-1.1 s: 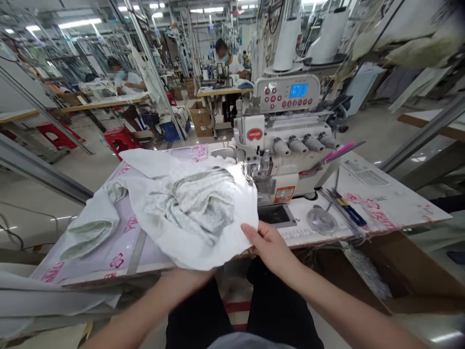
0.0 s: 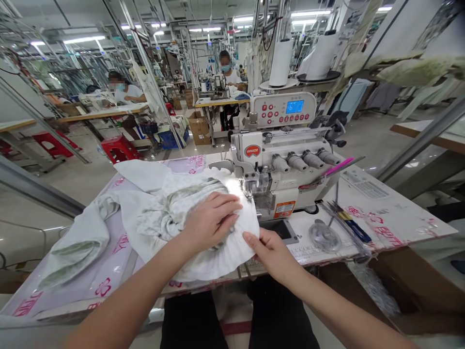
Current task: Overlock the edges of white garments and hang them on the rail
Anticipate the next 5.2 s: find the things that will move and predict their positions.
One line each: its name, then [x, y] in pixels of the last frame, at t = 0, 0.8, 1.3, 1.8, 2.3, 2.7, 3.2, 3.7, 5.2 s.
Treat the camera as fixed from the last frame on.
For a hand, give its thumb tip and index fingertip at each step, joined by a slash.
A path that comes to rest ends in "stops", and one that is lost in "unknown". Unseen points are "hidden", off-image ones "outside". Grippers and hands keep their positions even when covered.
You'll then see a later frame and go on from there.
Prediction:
white patterned pants with waistband: [178, 218] [189, 246] [188, 235] [188, 235] [189, 230] [186, 229] [185, 225] [195, 265] [194, 240]
left hand: [235, 222]/[243, 213] [243, 307]/[242, 322] [211, 236]/[211, 227] [243, 244]/[243, 260] [245, 260]/[248, 276] [207, 237]/[200, 221] [207, 232]/[206, 216] unknown
right hand: [245, 236]/[251, 251] [248, 277]/[249, 298] [243, 269]/[241, 290] [260, 208]/[261, 213] [258, 224]/[265, 235] [246, 257]/[251, 275] [247, 243]/[244, 255] [247, 341]/outside [249, 322]/[249, 343]

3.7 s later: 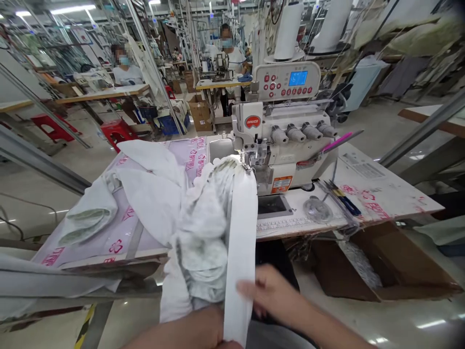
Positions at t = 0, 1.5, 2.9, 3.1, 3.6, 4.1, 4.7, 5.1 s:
white patterned pants with waistband: [196, 223] [195, 202] [197, 217] [191, 221] [189, 203] [189, 184] [183, 189] [191, 208]
right hand: [240, 277]/[246, 296] [242, 266]/[242, 282] [247, 305]/[257, 326] [242, 309]/[252, 328] [244, 256]/[256, 273] [242, 208]/[246, 221] [243, 206]/[246, 217] [238, 231]/[239, 239]

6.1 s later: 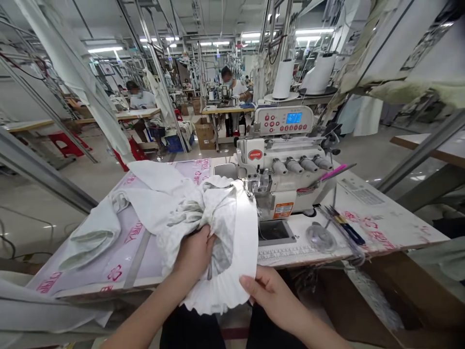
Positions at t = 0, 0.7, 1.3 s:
white patterned pants with waistband: [198, 221] [185, 211] [173, 216]
left hand: [217, 235]/[215, 233] [237, 221]/[248, 202] [212, 220]/[226, 210]
right hand: [243, 279]/[245, 295] [243, 257]/[238, 265] [339, 227]/[334, 224]

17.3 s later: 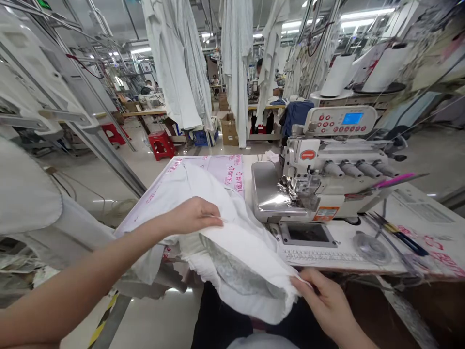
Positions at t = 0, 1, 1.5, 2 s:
white patterned pants with waistband: [214, 242] [221, 218] [243, 218] [251, 214]
left hand: [222, 222]/[218, 226] [265, 177]/[263, 180] [282, 175]/[284, 177] [283, 177]/[285, 173]
right hand: [295, 275]/[305, 290] [267, 229]/[265, 238] [299, 221]/[295, 232] [300, 221]/[308, 236]

